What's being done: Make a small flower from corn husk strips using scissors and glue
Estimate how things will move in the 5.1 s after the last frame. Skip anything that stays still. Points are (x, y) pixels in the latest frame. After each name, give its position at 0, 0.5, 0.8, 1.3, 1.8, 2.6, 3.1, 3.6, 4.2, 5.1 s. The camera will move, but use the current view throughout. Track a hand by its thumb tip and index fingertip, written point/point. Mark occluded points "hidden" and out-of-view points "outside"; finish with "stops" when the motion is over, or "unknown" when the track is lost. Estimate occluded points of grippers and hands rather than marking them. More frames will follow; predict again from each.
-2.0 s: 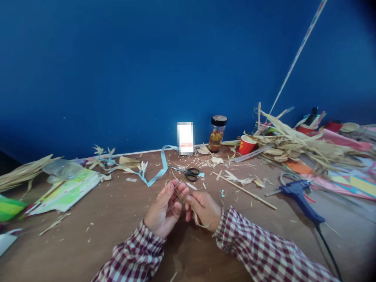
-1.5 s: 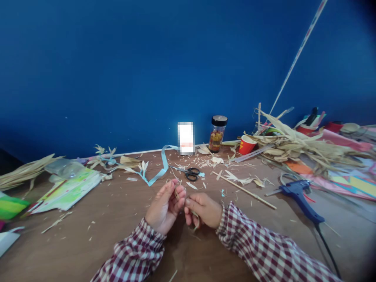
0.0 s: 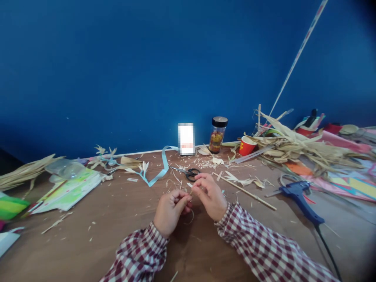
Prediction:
black-handled scissors: (189, 173) (189, 173) (189, 173) (189, 173) (189, 173) (189, 173) (185, 172) (192, 172) (200, 178) (196, 195)
thin corn husk strip: (190, 195) (192, 195) (192, 194) (191, 190) (188, 194) (182, 193) (173, 190) (177, 193) (175, 193) (180, 189)
left hand: (191, 196)/(192, 200) (192, 197)/(195, 201) (191, 197)/(194, 201) (187, 192)/(190, 189) (187, 192)/(192, 192) (181, 189)/(182, 187) (172, 183)/(173, 181) (178, 187)/(180, 187) (178, 185)/(179, 189) (180, 189)/(180, 191)
right hand: (195, 187)/(193, 191) (197, 183)/(193, 188) (199, 180)/(197, 185) (210, 180)/(204, 181) (200, 199)/(193, 201) (189, 212)/(183, 209) (193, 178)/(193, 177) (200, 173)/(197, 170) (200, 182)/(196, 177) (197, 208)/(201, 204)

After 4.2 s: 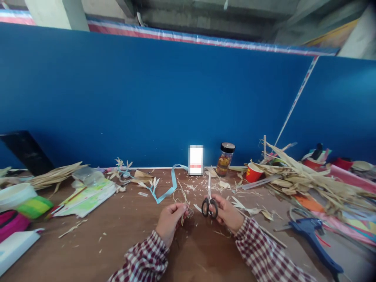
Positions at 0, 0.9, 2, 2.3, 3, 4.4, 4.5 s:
black-handled scissors: (209, 200) (206, 216) (206, 216) (206, 216) (209, 210) (212, 217) (212, 217)
thin corn husk strip: (184, 212) (189, 209) (189, 212) (189, 212) (185, 213) (196, 213) (198, 212)
left hand: (187, 205)/(188, 208) (189, 209)/(188, 211) (189, 212)/(189, 216) (190, 212)/(189, 217) (187, 204)/(187, 202) (194, 209)/(191, 209) (195, 211)/(193, 212)
right hand: (208, 204)/(204, 198) (205, 231)/(208, 228) (205, 232)/(208, 230) (205, 232)/(207, 229) (211, 222)/(211, 207) (202, 218)/(200, 215) (206, 211)/(204, 215)

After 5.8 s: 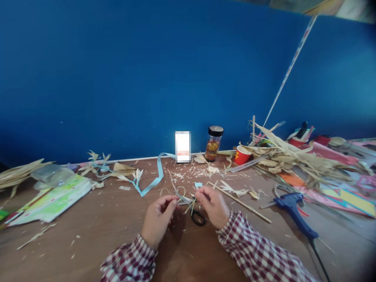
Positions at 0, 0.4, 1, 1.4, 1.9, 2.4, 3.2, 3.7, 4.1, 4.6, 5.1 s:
black-handled scissors: (194, 212) (194, 212) (194, 212) (188, 203) (192, 204) (195, 204) (194, 195) (196, 192) (199, 189) (183, 215) (181, 215)
thin corn husk strip: (186, 203) (192, 205) (183, 205) (171, 197) (169, 193) (165, 191) (187, 203) (187, 204) (186, 204) (166, 197) (168, 196)
left hand: (179, 202)/(179, 200) (188, 210)/(190, 218) (182, 204)/(183, 203) (174, 200)/(176, 194) (173, 196)/(171, 195) (168, 194)/(166, 193) (189, 209)/(186, 213) (188, 208)/(186, 212) (187, 207)/(185, 211) (171, 196)/(169, 196) (173, 199)/(171, 198)
right hand: (197, 193)/(197, 200) (199, 200)/(196, 201) (191, 208)/(188, 200) (192, 214)/(198, 208) (204, 208)/(202, 208) (194, 207)/(194, 196) (188, 207)/(190, 189) (190, 203)/(192, 187) (192, 197)/(194, 185) (179, 221)/(180, 212) (178, 225)/(178, 220)

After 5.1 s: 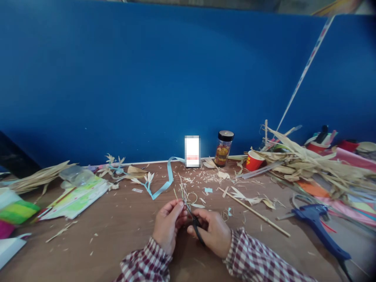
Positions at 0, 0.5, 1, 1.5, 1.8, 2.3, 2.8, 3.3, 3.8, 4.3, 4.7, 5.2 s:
black-handled scissors: (194, 220) (195, 217) (194, 217) (193, 215) (193, 216) (194, 216) (194, 216) (195, 215) (195, 215) (195, 215) (196, 215) (200, 211)
left hand: (184, 203)/(182, 202) (186, 203)/(184, 204) (186, 204)/(185, 206) (186, 204)/(184, 206) (187, 205)/(185, 207) (187, 204)/(185, 206) (187, 205)/(185, 206) (188, 205)/(186, 208) (188, 206)/(186, 208) (189, 206)/(187, 209) (190, 207)/(188, 209) (188, 205)/(185, 207)
right hand: (189, 230)/(189, 225) (190, 229)/(189, 225) (190, 230)/(189, 224) (190, 230)/(189, 221) (190, 230)/(189, 221) (190, 229)/(189, 223) (190, 229)/(189, 223) (191, 228)/(191, 223) (191, 228)/(190, 224) (191, 228)/(191, 223) (191, 227)/(191, 222) (194, 221)/(195, 211)

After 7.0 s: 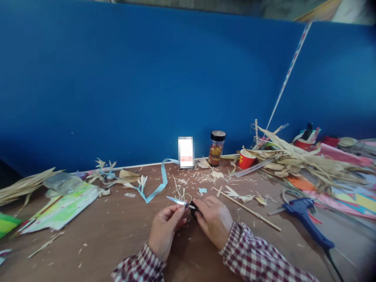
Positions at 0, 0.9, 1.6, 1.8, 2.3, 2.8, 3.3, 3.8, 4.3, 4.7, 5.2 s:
black-handled scissors: (188, 206) (201, 198) stops
thin corn husk strip: (184, 204) (189, 212) (186, 208) (187, 209) (191, 210) (190, 210) (194, 209) (193, 210) (188, 214) stops
left hand: (183, 208)/(184, 206) (190, 215)/(191, 221) (189, 213)/(190, 219) (188, 211)/(189, 213) (192, 216)/(189, 217) (192, 217)/(190, 214) (192, 217)/(193, 213) (187, 213)/(187, 206) (187, 214)/(187, 205) (190, 215)/(191, 212) (189, 213)/(190, 216)
right hand: (199, 211)/(192, 202) (194, 211)/(193, 215) (217, 183)/(217, 179) (203, 198)/(199, 193) (193, 212)/(189, 213) (193, 211)/(192, 215) (193, 213)/(192, 208) (193, 213)/(193, 211) (189, 219)/(190, 217) (191, 214)/(193, 216) (190, 217)/(193, 219)

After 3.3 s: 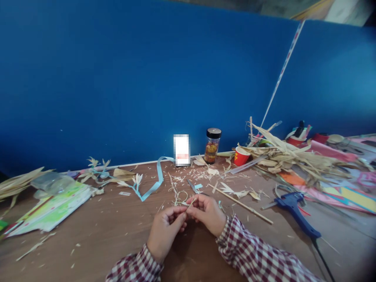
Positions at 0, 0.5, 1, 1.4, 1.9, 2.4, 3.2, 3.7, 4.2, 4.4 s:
thin corn husk strip: (189, 206) (188, 206) (184, 211) (187, 209) (185, 210) (184, 209) (186, 209) (177, 211) (173, 208) (166, 200)
left hand: (187, 213)/(188, 210) (182, 210)/(183, 203) (182, 211)/(183, 202) (185, 212)/(186, 209) (184, 210)/(186, 213) (183, 209)/(187, 211) (184, 211)/(186, 210) (173, 202)/(172, 202) (164, 197)/(163, 196) (157, 193)/(155, 193)
right hand: (188, 209)/(187, 205) (188, 209)/(188, 208) (184, 216)/(185, 214) (186, 210)/(188, 212) (185, 214)/(188, 216) (184, 214)/(188, 217) (185, 213)/(188, 216) (182, 215)/(184, 220) (184, 214)/(185, 227) (183, 214)/(186, 227)

